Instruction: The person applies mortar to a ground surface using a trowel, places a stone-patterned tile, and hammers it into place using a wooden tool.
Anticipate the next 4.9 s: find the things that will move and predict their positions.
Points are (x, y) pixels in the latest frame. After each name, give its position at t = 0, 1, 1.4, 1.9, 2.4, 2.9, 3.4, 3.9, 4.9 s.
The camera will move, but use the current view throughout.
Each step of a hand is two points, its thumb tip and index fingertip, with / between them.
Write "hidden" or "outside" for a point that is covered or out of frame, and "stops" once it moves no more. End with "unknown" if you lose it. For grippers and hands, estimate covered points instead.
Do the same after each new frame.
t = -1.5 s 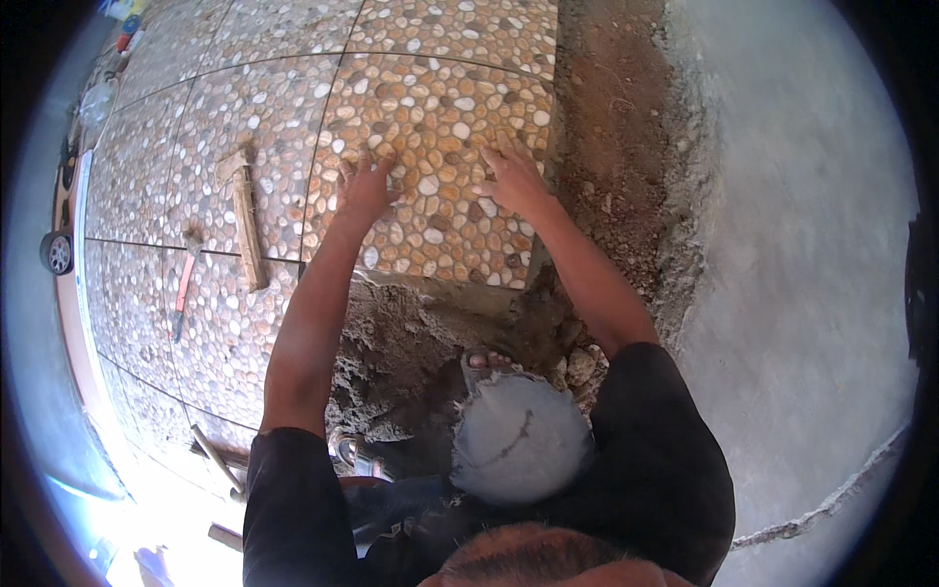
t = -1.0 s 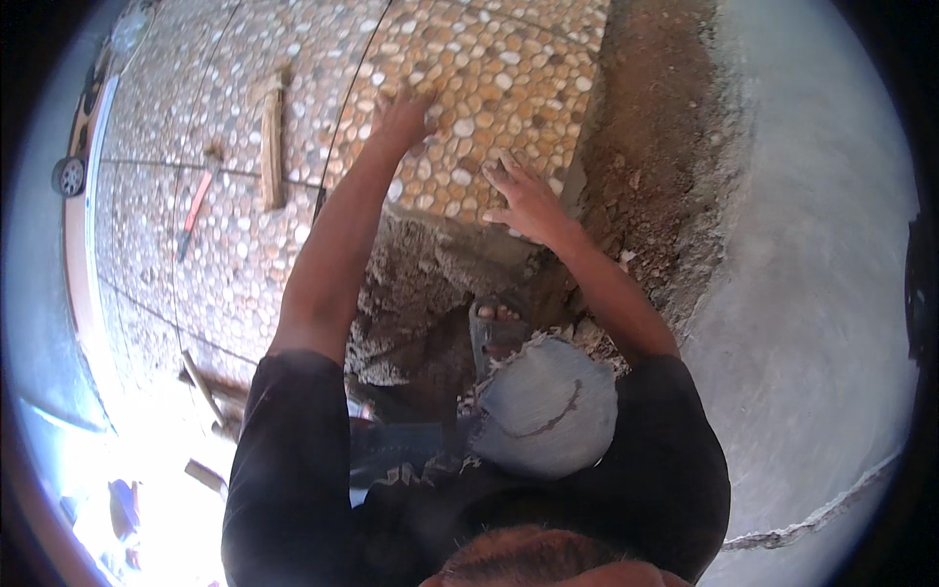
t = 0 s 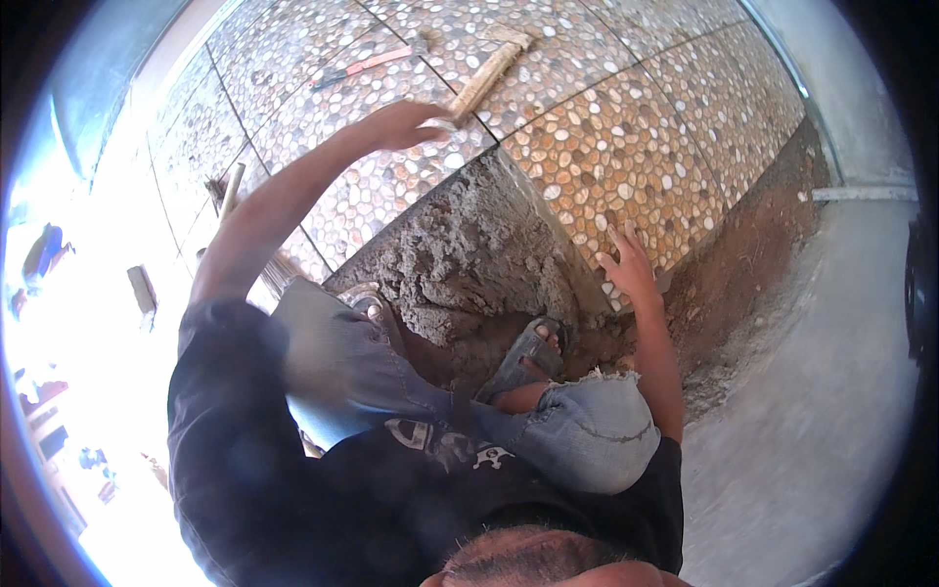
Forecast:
steel trowel with wooden handle: hidden hidden hidden (319, 446) (263, 456) (283, 476) (236, 214) (594, 172) (526, 237)
left hand: (443, 138)/(452, 117) (235, 234)/(219, 220) (248, 278)/(224, 263) (291, 446)/(293, 457) (261, 466)/(275, 462) (275, 481)/(286, 470) (272, 286)/(284, 274) (476, 189)/(483, 161) (433, 495)/(433, 477)
right hand: (600, 255)/(612, 227) (432, 219)/(433, 206) (477, 152)/(480, 144) (421, 218)/(421, 208) (397, 237)/(394, 226) (370, 267)/(367, 258) (278, 268)/(289, 251) (610, 229)/(623, 221) (502, 226)/(525, 227)

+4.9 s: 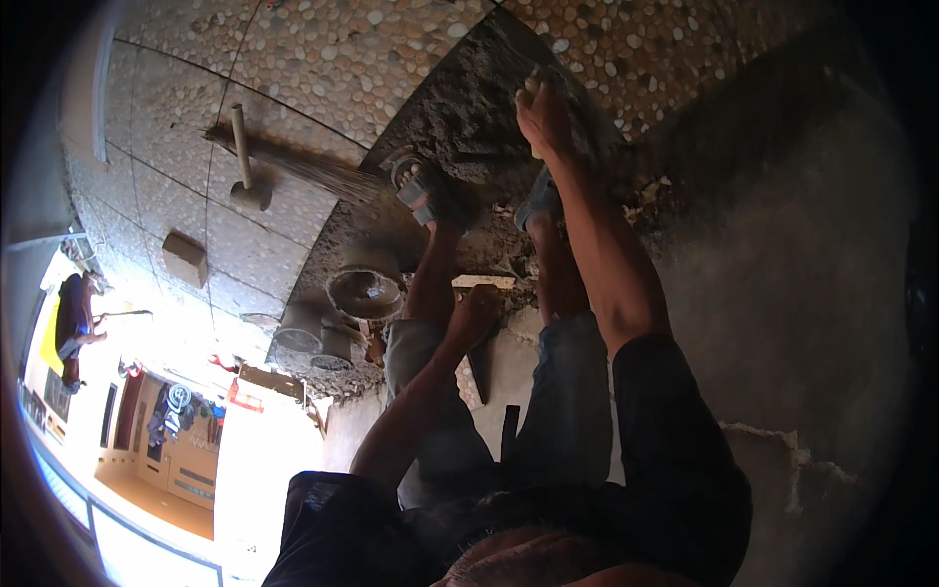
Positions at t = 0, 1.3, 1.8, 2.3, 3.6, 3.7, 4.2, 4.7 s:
steel trowel with wooden handle: (540, 91) hidden hidden hidden hidden hidden (736, 131) (720, 129)
left hand: (496, 306)/(493, 291) (428, 363)/(415, 343) (433, 342)/(418, 327) (434, 353)/(418, 340) (453, 352)/(428, 332) (450, 350)/(425, 330) (439, 354)/(422, 336) (457, 349)/(446, 332)
right hand: (517, 89)/(538, 80) (614, 193)/(627, 184) (658, 190)/(675, 185) (735, 115)/(735, 114) (686, 174)/(708, 165) (704, 154)/(722, 149) (722, 148)/(731, 137) (707, 148)/(715, 143)

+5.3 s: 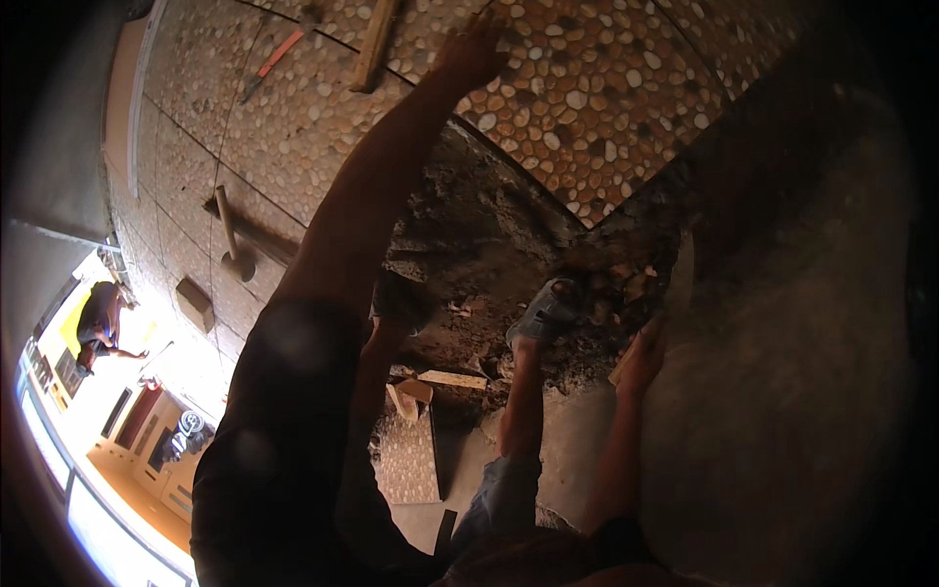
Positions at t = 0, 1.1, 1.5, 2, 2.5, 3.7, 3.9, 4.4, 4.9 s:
steel trowel with wooden handle: (675, 293) (753, 205) (752, 210) (726, 232) (679, 261) stops
T-shaped wooden mallet: (377, 38) (377, 38) (377, 38) (377, 38) (377, 38) (422, 1) (578, 95) (751, 161) (740, 128)
left hand: (513, 64)/(507, 22) (579, 97)/(608, 45) (590, 106)/(623, 55) (598, 109)/(623, 51) (602, 121)/(619, 83) (412, 66)/(403, 46) (509, 132)/(513, 89) (582, 133)/(611, 90) unknown
right hand: (648, 328)/(647, 327) (716, 227)/(730, 225) (710, 227)/(721, 227) (678, 248)/(673, 255) (648, 295)/(656, 285) (458, 57)/(458, 36) (555, 102)/(542, 76) (733, 150)/(751, 140) (726, 118)/(739, 112)

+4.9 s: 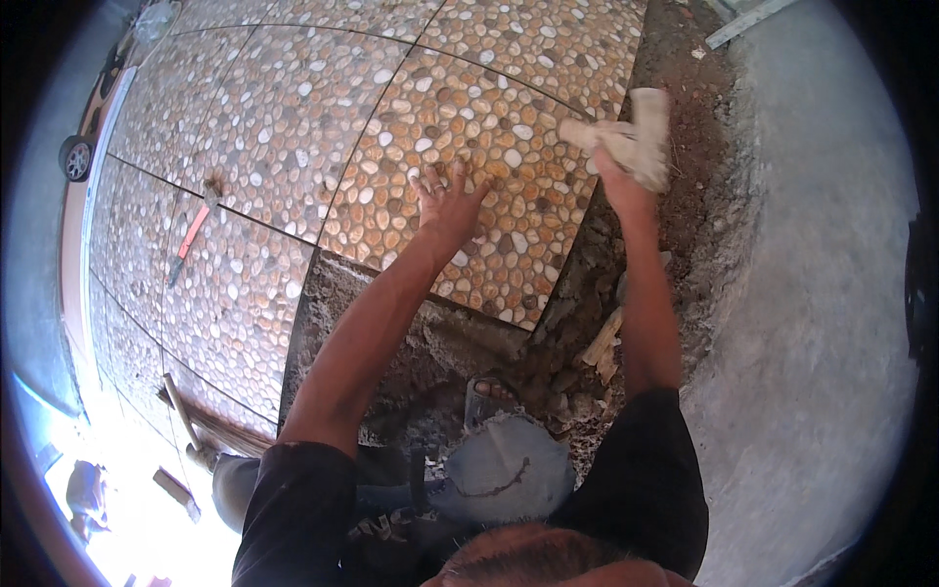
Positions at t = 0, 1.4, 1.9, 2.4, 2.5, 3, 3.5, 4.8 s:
T-shaped wooden mallet: (616, 141) (525, 85) (590, 98) (473, 62) (453, 72) (359, 160) (432, 89) (592, 243)
right hand: (599, 141)/(608, 127) (506, 94)/(511, 77) (570, 99)/(574, 86) (451, 72)/(455, 60) (432, 84)/(436, 71) (349, 172)/(348, 152) (418, 102)/(420, 82) (577, 239)/(581, 220)

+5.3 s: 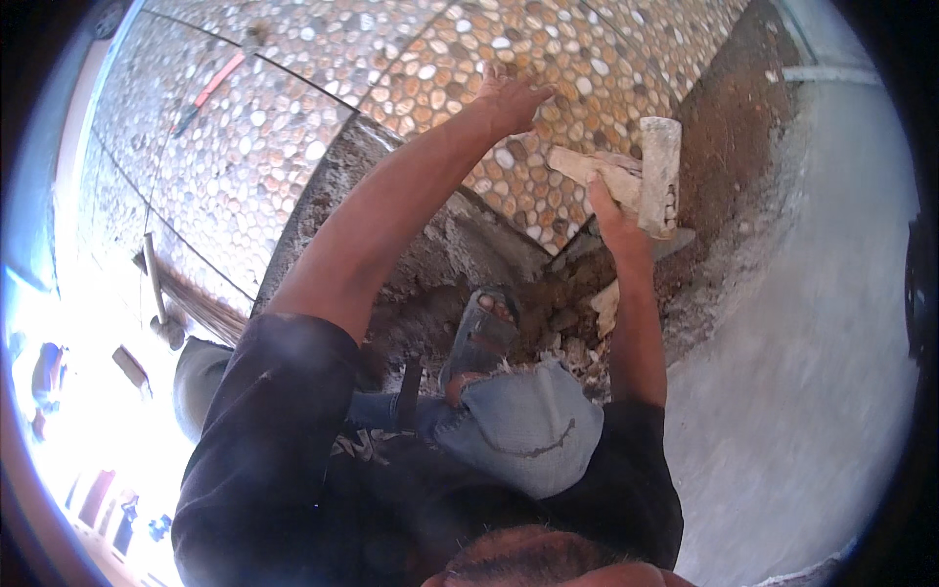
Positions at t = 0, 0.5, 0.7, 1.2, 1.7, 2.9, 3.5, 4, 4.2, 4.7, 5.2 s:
T-shaped wooden mallet: (616, 178) (540, 77) (509, 57) (441, 64) (382, 70) (460, 93) (557, 120) (552, 98) (564, 123) (525, 121) (562, 168)
left hand: (529, 126)/(548, 85) (337, 206)/(342, 185) (359, 303)/(368, 279) (371, 271)/(380, 238) (352, 221)/(354, 180) (374, 263)/(381, 232) (364, 248)/(374, 215) (371, 255)/(383, 220) (370, 252)/(382, 218) (378, 246)/(389, 213) (381, 249)/(392, 214)
right hand: (596, 178)/(605, 162) (544, 80)/(564, 48) (526, 63)/(545, 40) (481, 65)/(494, 53) (437, 64)/(454, 38) (490, 84)/(501, 69) (561, 113)/(584, 95) (560, 92)/(578, 82) (566, 112)/(587, 95) (535, 109)/(552, 92) (562, 148)/(581, 140)

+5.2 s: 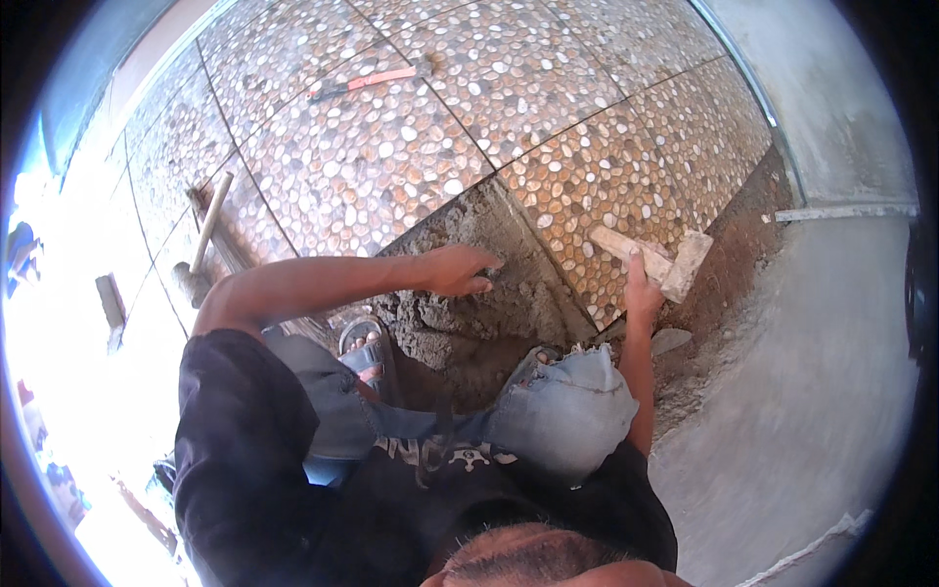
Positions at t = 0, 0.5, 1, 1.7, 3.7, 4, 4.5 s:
steel trowel with wooden handle: (665, 342) (665, 342) (665, 342) (697, 317) (724, 253) (694, 286) (719, 286)
T-shaped wooden mallet: (648, 260) (587, 229) (345, 143) (295, 179) (339, 145) stops
left hand: (486, 289)/(496, 265) (525, 251)/(538, 189) (338, 171)/(321, 151) (304, 168)/(289, 139) (462, 163)/(490, 118) stops
right hand: (634, 250)/(642, 248) (592, 220)/(592, 210) (615, 291)/(627, 285) (661, 334)/(676, 339) (709, 300)/(717, 286) (678, 338)/(689, 317) (699, 314)/(705, 315)

